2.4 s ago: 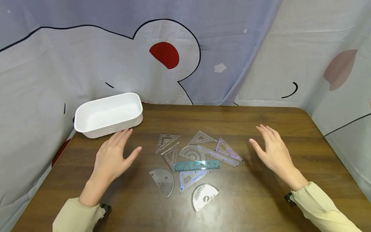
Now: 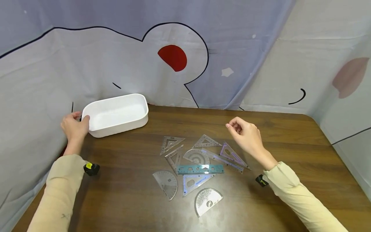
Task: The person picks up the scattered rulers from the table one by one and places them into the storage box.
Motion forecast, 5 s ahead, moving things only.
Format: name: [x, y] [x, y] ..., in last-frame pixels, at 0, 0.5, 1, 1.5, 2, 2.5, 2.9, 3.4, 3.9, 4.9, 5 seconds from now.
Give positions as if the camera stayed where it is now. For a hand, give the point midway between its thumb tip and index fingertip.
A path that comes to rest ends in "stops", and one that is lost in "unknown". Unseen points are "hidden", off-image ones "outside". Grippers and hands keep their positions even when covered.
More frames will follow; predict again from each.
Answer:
white plastic storage box: [115, 115] [115, 115] [116, 116] [119, 119] [125, 125] [132, 131] [133, 134] stops
left hand: [84, 114] [83, 119] [85, 122] [87, 128] [93, 135] [100, 141] [99, 144] [97, 147] [95, 142] stops
right hand: [225, 126] [222, 129] [218, 133] [219, 136] [223, 137] [225, 139] [227, 140] [229, 143] [229, 146] [228, 153] [228, 154]

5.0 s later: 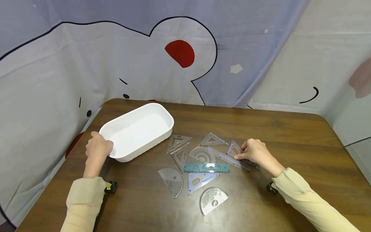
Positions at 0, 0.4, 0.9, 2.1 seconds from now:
purple-tinted triangle ruler: [238, 153] [238, 151] [240, 150] [205, 120]
right hand: [235, 153] [235, 155] [237, 152] [205, 122]

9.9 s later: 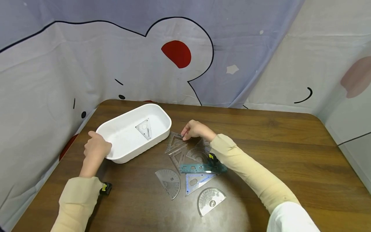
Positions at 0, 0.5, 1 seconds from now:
clear triangle ruler: [175, 140] [177, 137] [180, 131]
right hand: [181, 138] [184, 134] [185, 130]

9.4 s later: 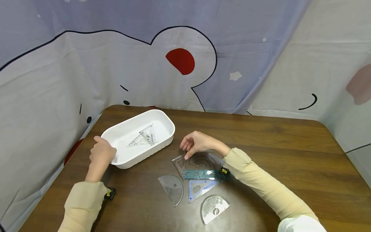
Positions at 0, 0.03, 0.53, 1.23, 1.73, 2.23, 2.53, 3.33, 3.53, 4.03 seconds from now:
clear triangle ruler: [181, 163] [181, 163] [181, 163] [181, 163] [182, 164] [181, 163] [181, 163] [176, 160] [173, 155] hidden

